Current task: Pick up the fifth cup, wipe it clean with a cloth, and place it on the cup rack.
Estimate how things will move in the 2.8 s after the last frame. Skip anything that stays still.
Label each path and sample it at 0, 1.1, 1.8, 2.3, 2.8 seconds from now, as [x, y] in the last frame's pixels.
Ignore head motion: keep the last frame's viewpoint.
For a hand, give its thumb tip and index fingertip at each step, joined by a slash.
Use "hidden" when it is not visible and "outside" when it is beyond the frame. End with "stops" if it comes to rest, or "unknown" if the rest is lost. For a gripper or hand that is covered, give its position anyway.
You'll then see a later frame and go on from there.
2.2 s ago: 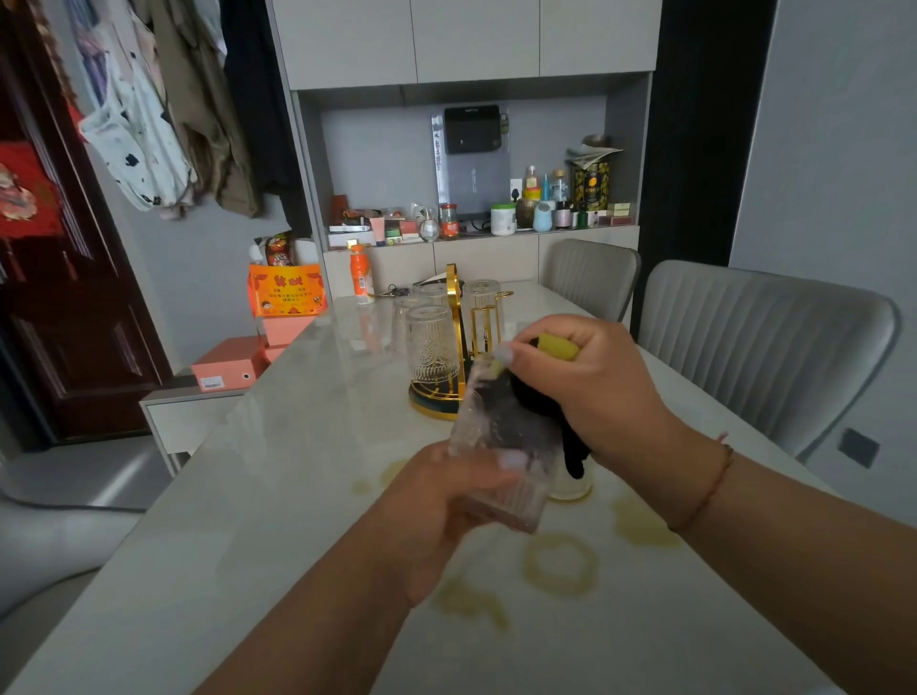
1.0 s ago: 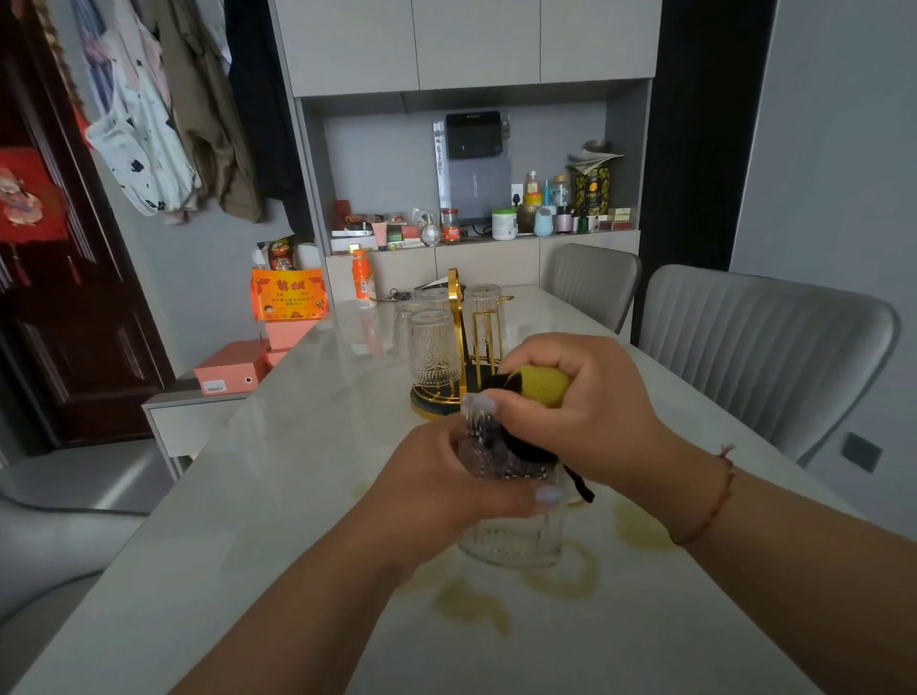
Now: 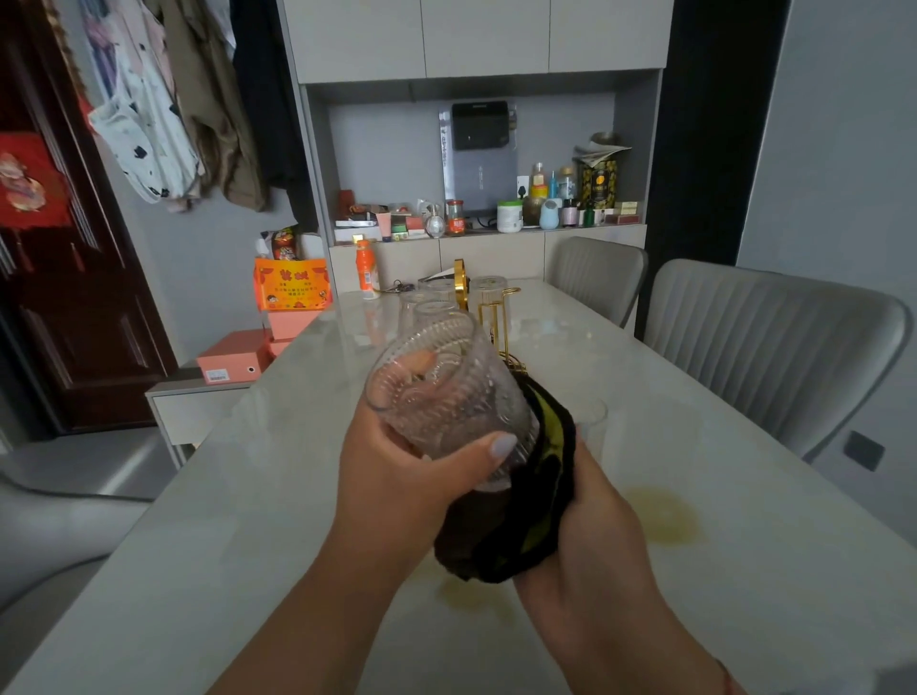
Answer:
clear patterned glass cup: [451, 398] [434, 386] [470, 421] [509, 373] [545, 293]
gray and yellow cloth: [516, 494] [537, 472] [598, 353] [597, 374] [616, 325]
left hand: [515, 447]/[448, 355] [499, 428]/[442, 341] [506, 453]/[454, 368] [521, 399]/[510, 372] [543, 255]/[508, 256]
right hand: [564, 421]/[496, 408] [582, 413]/[515, 393] [620, 346]/[596, 287] [579, 350]/[588, 330] [628, 282]/[617, 273]

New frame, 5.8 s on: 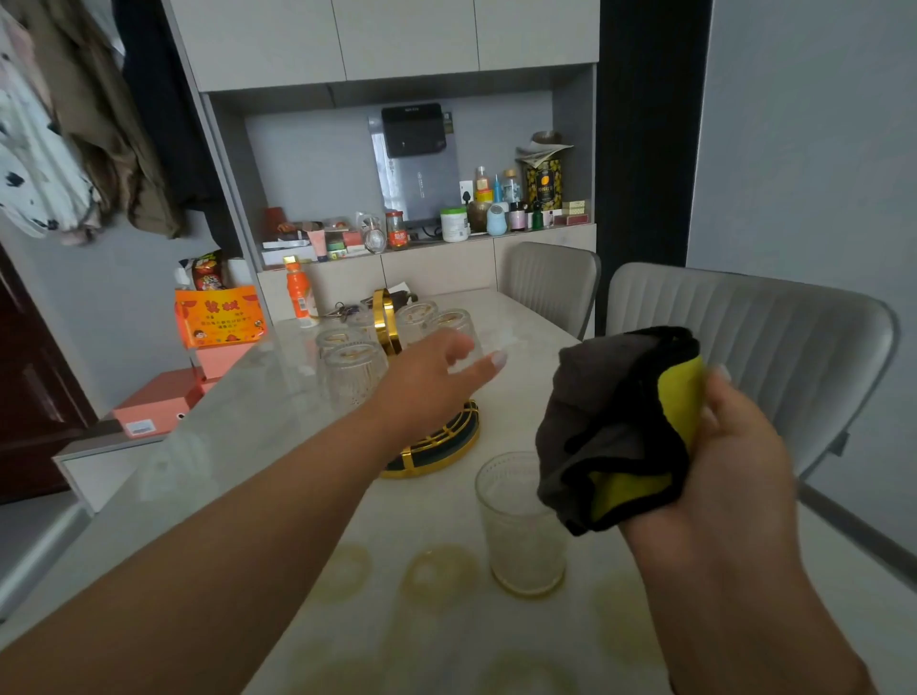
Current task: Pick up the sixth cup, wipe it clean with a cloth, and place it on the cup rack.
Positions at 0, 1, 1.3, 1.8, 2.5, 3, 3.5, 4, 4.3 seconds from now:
clear patterned glass cup: [523, 523] [461, 530] [431, 533] [358, 534] [357, 597] [404, 606] [421, 609] [429, 621] [379, 655]
gray and yellow cloth: hidden hidden [561, 550] [439, 595] [441, 597] [485, 604] [487, 610] [496, 610] [478, 624]

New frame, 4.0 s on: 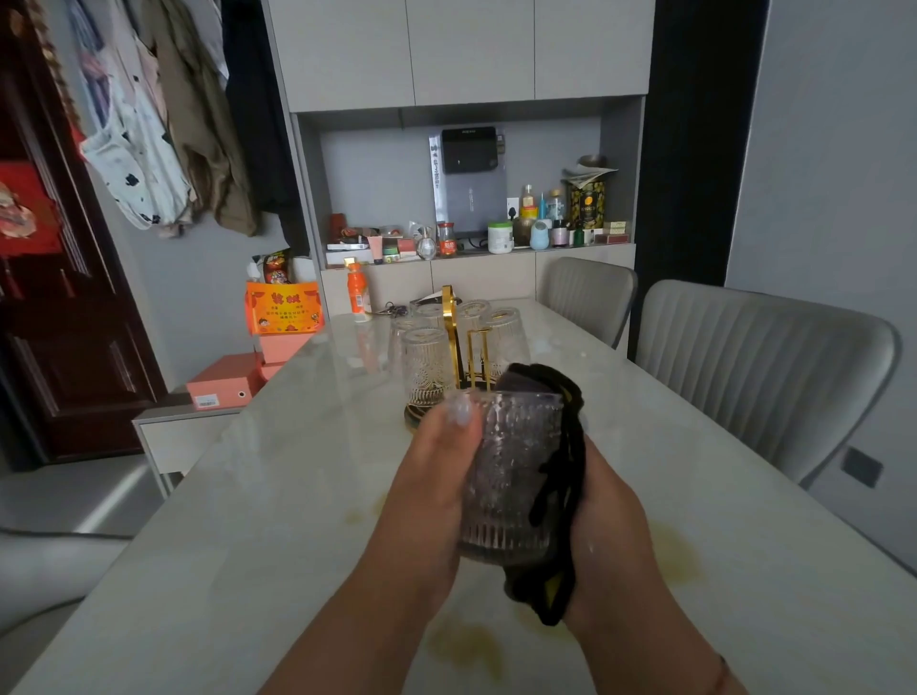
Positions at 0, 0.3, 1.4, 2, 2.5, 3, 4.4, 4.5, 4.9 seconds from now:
clear patterned glass cup: [509, 476] [489, 469] [505, 461] [437, 441] [462, 472] [465, 476] [476, 462] [478, 461] [471, 445]
gray and yellow cloth: [549, 483] [544, 468] [547, 472] [537, 467] [495, 406] [491, 435] [489, 460] [490, 458] [472, 462]
left hand: [473, 402]/[497, 398] [548, 428]/[503, 402] [470, 413]/[488, 410] [472, 447]/[467, 397] [488, 505]/[492, 442] [484, 514]/[509, 453] [470, 448]/[472, 439] [478, 468]/[465, 446] [423, 415]/[486, 474]
right hand: [559, 408]/[496, 423] [575, 400]/[545, 398] [589, 426]/[558, 387] [553, 401]/[525, 415] [491, 378]/[486, 405] [531, 449]/[481, 398] [500, 527]/[452, 468] [504, 512]/[456, 467] [506, 502]/[445, 448]

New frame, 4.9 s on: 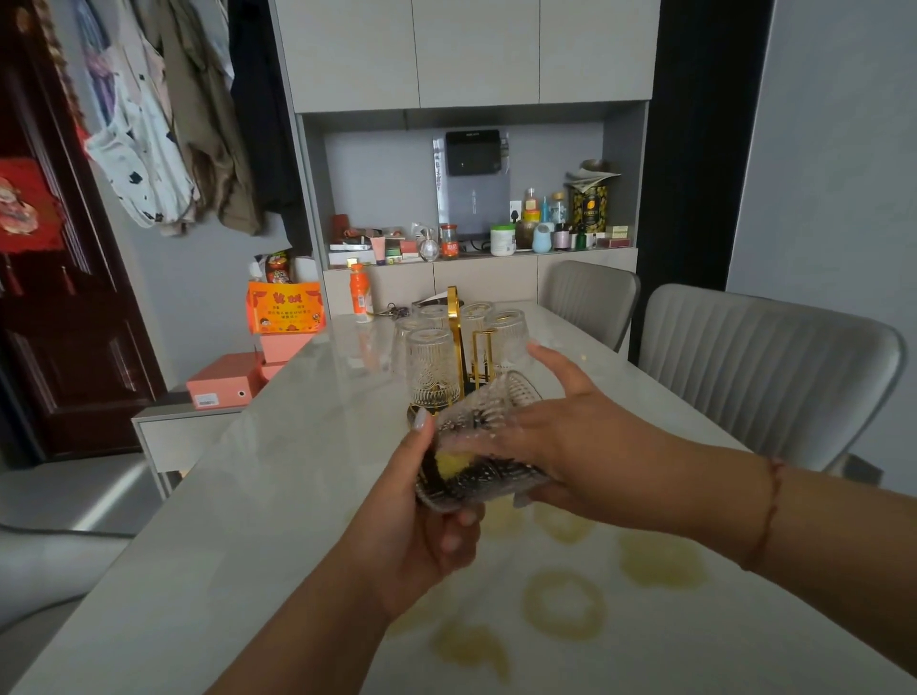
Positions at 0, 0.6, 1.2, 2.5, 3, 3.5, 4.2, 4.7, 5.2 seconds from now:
clear patterned glass cup: [480, 444] [497, 456] [504, 442] [491, 464] [494, 457] [500, 466] [506, 464] [503, 474] [504, 471]
gray and yellow cloth: [480, 461] [508, 459] [515, 446] [537, 446] [517, 448] [531, 405] [528, 403] [517, 408] [509, 412]
left hand: [432, 413]/[495, 474] [505, 473]/[489, 441] [508, 487]/[477, 412] [509, 530]/[472, 438] [496, 528]/[454, 442] [496, 502]/[554, 481] [500, 489]/[571, 462] [539, 500]/[543, 447] [573, 506]/[505, 430]
right hand: [514, 503]/[453, 447] [510, 499]/[472, 455] [521, 499]/[485, 450] [510, 471]/[515, 436] [503, 385]/[510, 439] [510, 367]/[525, 404] [488, 359]/[525, 394] [466, 380]/[511, 395] [465, 375]/[513, 405]

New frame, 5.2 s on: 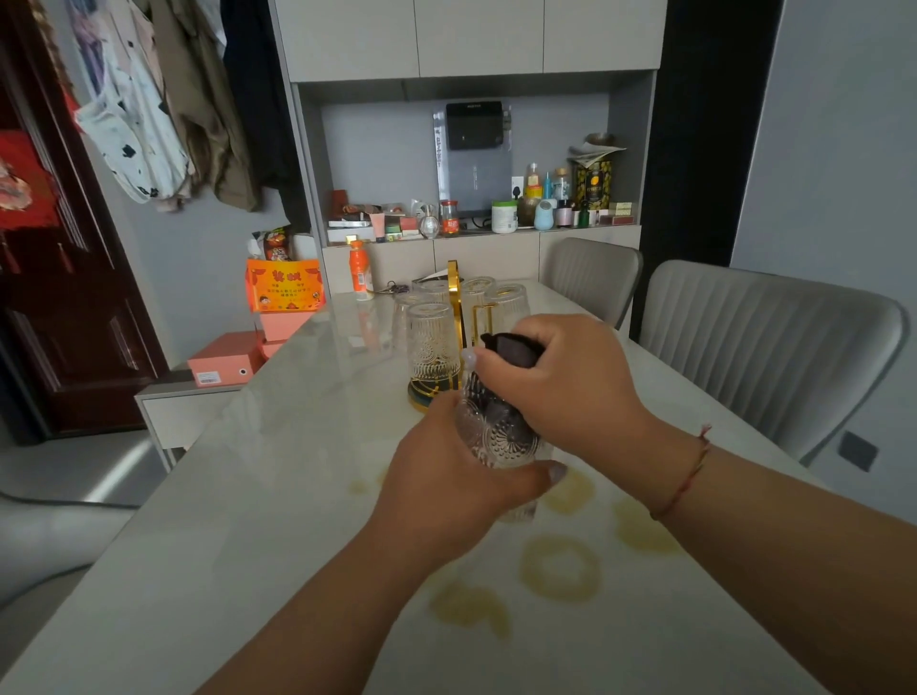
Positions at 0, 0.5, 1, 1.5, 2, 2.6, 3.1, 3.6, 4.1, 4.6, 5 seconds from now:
clear patterned glass cup: [503, 437] [513, 454] [456, 391] [488, 415] [471, 424] [470, 415] [463, 402] [498, 445] [533, 398] [507, 344] [495, 281]
gray and yellow cloth: [509, 380] [536, 387] [586, 408] [551, 475] [561, 466] [555, 481] [527, 519] [554, 392] [588, 406] [597, 390] [582, 406]
left hand: [571, 469]/[505, 398] [531, 480]/[568, 426] [492, 412]/[453, 348] [540, 454]/[482, 375] [525, 460]/[463, 380] [533, 457]/[464, 371] [523, 438]/[456, 355] [520, 470]/[510, 413] [545, 431]/[501, 400] [492, 335]/[443, 314] [509, 271]/[458, 240]
right hand: [464, 343]/[513, 373] [503, 348]/[535, 385] [618, 360]/[595, 352] [595, 431]/[524, 411] [588, 434]/[540, 409] [581, 436]/[529, 412] [560, 454]/[511, 439] [548, 370]/[533, 363] [593, 352]/[575, 375] [645, 346]/[603, 348] [625, 363]/[583, 364]

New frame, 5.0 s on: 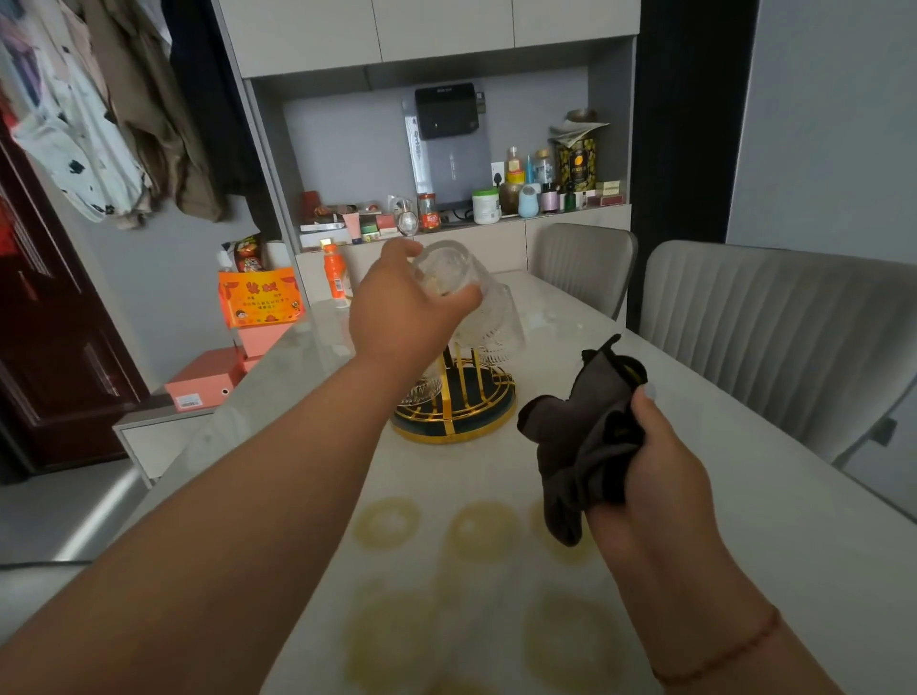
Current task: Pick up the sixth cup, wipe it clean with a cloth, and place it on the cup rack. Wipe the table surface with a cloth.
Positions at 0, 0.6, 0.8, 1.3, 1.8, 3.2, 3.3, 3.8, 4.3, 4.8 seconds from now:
clear patterned glass cup: [461, 298] [462, 304] [468, 318] [476, 344] stops
gray and yellow cloth: [585, 437] [579, 448] [579, 449] [578, 450] [575, 454] [595, 559] [634, 516] [755, 489] [691, 542] [499, 502]
left hand: [485, 276]/[421, 242] [486, 276]/[439, 257] [491, 287]/[446, 270] [502, 317]/[460, 305] [496, 311]/[460, 282] [594, 448]/[586, 427] [602, 519]/[592, 480] [628, 450]/[642, 455] [337, 474]/[338, 499] [234, 507]/[262, 517]
right hand: [635, 383]/[582, 383] [628, 391]/[570, 389] [627, 390]/[569, 386] [623, 392]/[569, 385] [631, 391]/[568, 382] [626, 409]/[593, 415] [667, 388]/[661, 396] [809, 452]/[794, 456] [576, 576]/[622, 518] [401, 554]/[448, 500]

